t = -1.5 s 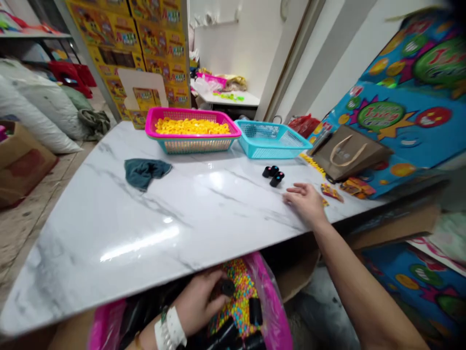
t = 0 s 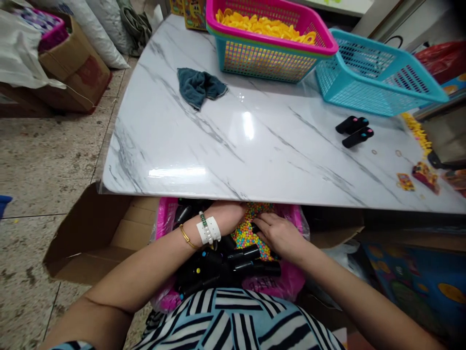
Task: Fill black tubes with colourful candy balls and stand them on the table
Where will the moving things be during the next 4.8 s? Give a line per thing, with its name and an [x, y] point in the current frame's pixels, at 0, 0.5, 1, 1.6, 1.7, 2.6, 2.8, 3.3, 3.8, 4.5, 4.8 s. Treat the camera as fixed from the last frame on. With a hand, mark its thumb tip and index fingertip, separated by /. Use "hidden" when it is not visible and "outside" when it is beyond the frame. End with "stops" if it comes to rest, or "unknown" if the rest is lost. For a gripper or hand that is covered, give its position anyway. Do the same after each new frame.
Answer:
black tube with yellow dot: [256, 228] [292, 221] [377, 151] [371, 140] stops
black tube with blue dot: hidden hidden [250, 217] [266, 220] [266, 222] [258, 226] [272, 229] [341, 185] [348, 131] stops
black tube with blue dot: hidden hidden hidden hidden hidden hidden hidden [251, 219] [247, 216] [260, 222] [258, 221]
left hand: [245, 211]/[251, 208] [235, 229]/[235, 220] [241, 223]/[257, 212] [265, 229]/[265, 218] [262, 228]/[265, 218] [231, 209]/[233, 200] [232, 205]/[242, 197] [251, 223]/[260, 214] [250, 221]/[256, 211] [265, 230]/[264, 221] [257, 222]/[259, 203]
right hand: [262, 230]/[255, 224] [292, 229]/[289, 213] [372, 151]/[376, 151] [279, 230]/[275, 210] [273, 232]/[270, 211] [262, 229]/[255, 219] [278, 233]/[273, 221] [339, 191]/[353, 181] [338, 138]/[346, 142] [296, 228]/[284, 218] [267, 223]/[258, 214]

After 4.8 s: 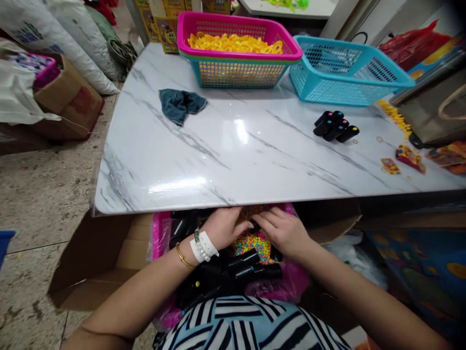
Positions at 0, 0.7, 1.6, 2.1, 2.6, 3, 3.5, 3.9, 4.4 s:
black tube with blue dot: [253, 224] [258, 241] [221, 228] [315, 175] [342, 138] stops
black tube with blue dot: hidden hidden hidden hidden hidden [232, 235] [232, 222] [238, 224] [351, 158]
left hand: [249, 225]/[250, 205] [249, 244]/[255, 238] [200, 227]/[205, 213] [186, 216]/[186, 210] [192, 218]/[196, 216] [234, 240]/[238, 226] [217, 237]/[218, 216] [217, 230]/[217, 212] [219, 224]/[225, 206]
right hand: [260, 224]/[250, 216] [250, 249]/[245, 229] [217, 238]/[215, 222] [312, 184]/[313, 169] [339, 157]/[354, 149] [248, 248]/[234, 238] [239, 225]/[226, 216] [244, 226]/[233, 219] [344, 161]/[352, 157]

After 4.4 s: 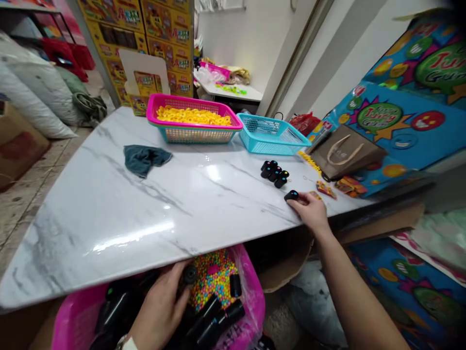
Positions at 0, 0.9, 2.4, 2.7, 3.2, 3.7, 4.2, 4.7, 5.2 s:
black tube with blue dot: [292, 196] [289, 186] stops
black tube with purple dot: [189, 276] [208, 268] [271, 225] [280, 187] stops
black tube with blue dot: hidden hidden [191, 280] [196, 277] [200, 283] [213, 280] [257, 233] [284, 192] [286, 195]
black tube with purple dot: hidden hidden hidden hidden hidden hidden [186, 303] [188, 294] [197, 287]
left hand: [185, 283]/[191, 259] [185, 287]/[184, 264] [187, 288]/[194, 273] [193, 284]/[198, 269] [194, 291]/[199, 278] [181, 310]/[183, 294] [186, 311]/[195, 295] [183, 304]/[194, 289] [195, 301]/[194, 281]
right hand: [288, 199]/[293, 195] [210, 272]/[206, 256] [270, 236]/[273, 220] [277, 192]/[285, 197] [205, 295]/[199, 275] [214, 287]/[204, 275] [259, 241]/[259, 231] [285, 197]/[295, 192] [209, 288]/[199, 279]

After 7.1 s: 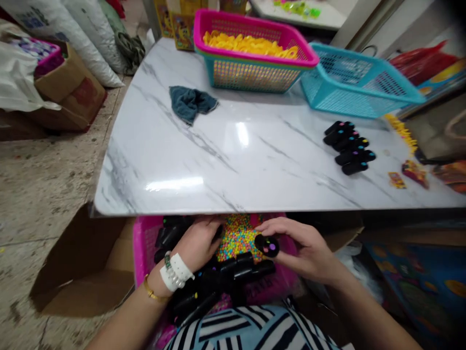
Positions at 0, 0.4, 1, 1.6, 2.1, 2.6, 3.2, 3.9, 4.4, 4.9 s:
black tube with purple dot: [267, 246] [332, 163] stops
black tube with purple dot: hidden [219, 229] [231, 242] [250, 239] [342, 195] [337, 173] stops
black tube with purple dot: hidden hidden hidden hidden [219, 236] [231, 237] [207, 248] [235, 239] [274, 244] [349, 171]
left hand: [216, 240]/[226, 225] [217, 234]/[227, 222] [239, 256]/[230, 227] [219, 242]/[218, 234] [222, 238]/[224, 230] [237, 240]/[227, 231] [206, 221]/[208, 221] [216, 222]/[217, 214] [222, 227]/[223, 222] [215, 248]/[211, 239]
right hand: [271, 251]/[264, 238] [328, 167]/[334, 177] [239, 246]/[226, 236] [250, 246]/[243, 233] [333, 204]/[341, 194] [260, 248]/[254, 231] [222, 258]/[212, 241] [246, 244]/[235, 235] [274, 251]/[269, 234] [352, 183]/[363, 175]

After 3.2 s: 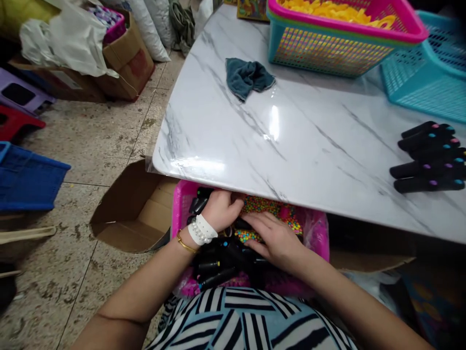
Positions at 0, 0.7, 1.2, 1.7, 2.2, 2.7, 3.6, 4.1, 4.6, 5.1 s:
black tube with purple dot: [242, 224] [271, 223] [318, 238] [428, 184] [440, 191] stops
small yellow labelled tube: hidden hidden hidden hidden hidden [218, 234] [269, 229] [269, 222] [274, 203] [264, 201]
left hand: [240, 199]/[240, 200] [250, 203]/[250, 196] [255, 209]/[255, 205] [244, 227]/[239, 218] [243, 201]/[248, 203] [240, 201]/[249, 202] [269, 227]/[269, 222] [259, 216]/[259, 213] [261, 212]/[265, 199] [256, 216]/[263, 210]
right hand: [248, 237]/[241, 219] [275, 231]/[266, 220] [312, 246]/[310, 228] [431, 199]/[449, 192] [238, 243]/[235, 230] [227, 235]/[219, 223] [273, 243]/[265, 221] [273, 241]/[271, 210] [276, 222]/[298, 186] [266, 220]/[268, 201]

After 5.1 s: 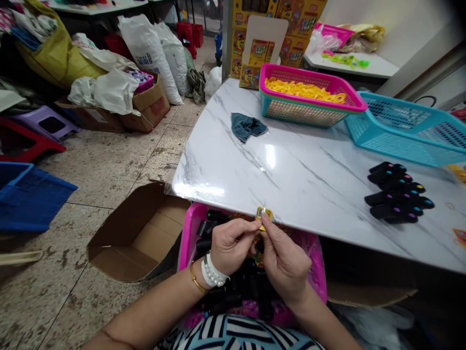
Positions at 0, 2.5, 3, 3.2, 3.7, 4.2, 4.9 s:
small yellow labelled tube: [264, 220] hidden hidden [421, 120] hidden hidden hidden

